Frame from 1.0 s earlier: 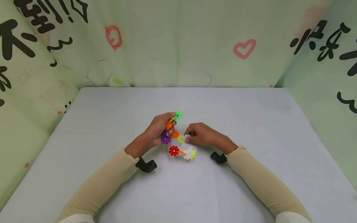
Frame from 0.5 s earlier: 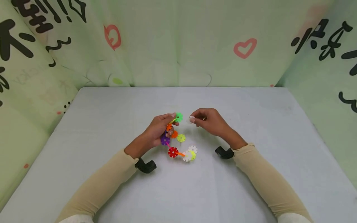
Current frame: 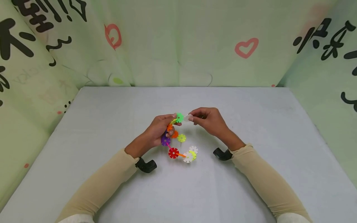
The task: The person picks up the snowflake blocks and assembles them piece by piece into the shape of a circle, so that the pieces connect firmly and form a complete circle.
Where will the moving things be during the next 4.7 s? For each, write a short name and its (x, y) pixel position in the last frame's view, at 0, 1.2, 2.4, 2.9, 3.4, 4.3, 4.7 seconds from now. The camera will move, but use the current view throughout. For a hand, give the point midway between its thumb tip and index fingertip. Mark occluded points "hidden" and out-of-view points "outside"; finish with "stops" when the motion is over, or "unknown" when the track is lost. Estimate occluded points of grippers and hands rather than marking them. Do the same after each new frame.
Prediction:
multicolored chain of snowflake blocks: (166, 141) (168, 142) (169, 142) (170, 144) (169, 145) stops
white snowflake block: (187, 118) (187, 119) (180, 115) (179, 116) (178, 118) (183, 119) (182, 119)
yellow snowflake block: (193, 155) (193, 155) (193, 155) (191, 148) (193, 139) (192, 117) (190, 119)
right hand: (194, 117) (193, 123) (198, 146) (199, 146) (198, 138) (199, 116) (197, 118)

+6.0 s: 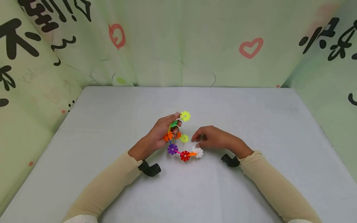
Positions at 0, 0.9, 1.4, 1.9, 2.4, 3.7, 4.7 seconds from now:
multicolored chain of snowflake blocks: (172, 149) (176, 150) (175, 153) (175, 155) (177, 156) (179, 159) (183, 159)
white snowflake block: (178, 119) (174, 120) (177, 124) (178, 125) (178, 126) (177, 128) (169, 132)
yellow snowflake block: (185, 116) (179, 116) (182, 119) (183, 121) (183, 122) (182, 124) (172, 125)
white snowflake block: (195, 149) (198, 141) (197, 121) (191, 120) (191, 121) (189, 122) (180, 122)
left hand: (185, 116) (181, 117) (185, 120) (186, 121) (186, 121) (188, 124) (178, 122)
right hand: (200, 142) (204, 139) (201, 123) (199, 122) (198, 123) (196, 127) (191, 138)

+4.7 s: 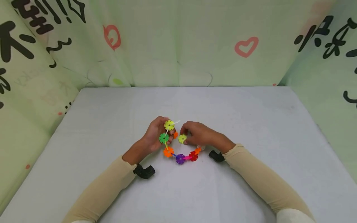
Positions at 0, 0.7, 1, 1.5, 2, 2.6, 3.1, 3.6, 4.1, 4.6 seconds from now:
white snowflake block: (166, 132) hidden hidden hidden hidden (167, 140) (162, 141) stops
yellow snowflake block: (169, 125) (173, 126) (173, 126) (174, 126) (173, 128) (171, 134) (168, 134) stops
yellow snowflake block: (182, 139) (192, 118) (188, 120) (188, 120) (186, 125) (181, 126) (178, 127) stops
orange snowflake block: (176, 134) (176, 134) (176, 134) (176, 134) (176, 134) (176, 134) (176, 134) (174, 137) (176, 137) (183, 130)
left hand: (175, 123) (187, 122) (186, 121) (187, 121) (187, 125) (186, 127) (184, 126) (183, 126) stops
right hand: (188, 138) (198, 118) (195, 119) (195, 119) (192, 124) (187, 121) (183, 133) (183, 134) (183, 135) (191, 128)

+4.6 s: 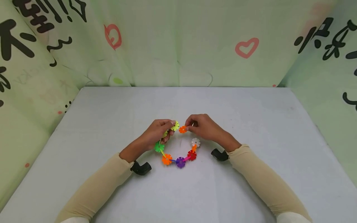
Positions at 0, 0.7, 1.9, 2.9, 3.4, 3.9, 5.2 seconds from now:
multicolored chain of snowflake blocks: (180, 162) (183, 163) (186, 163) (185, 158) (190, 151) (193, 151) (196, 151)
white snowflake block: (161, 140) (162, 141) (165, 142) (163, 139) (165, 141) (169, 142) (171, 142)
yellow snowflake block: (166, 133) (166, 133) (169, 134) (166, 131) (168, 132) (172, 134) (173, 135)
orange snowflake block: (183, 129) (185, 123) (185, 126) (181, 121) (183, 123) (187, 125) (187, 124)
right hand: (191, 128) (192, 124) (191, 129) (204, 133) (202, 124) (200, 121) (198, 122)

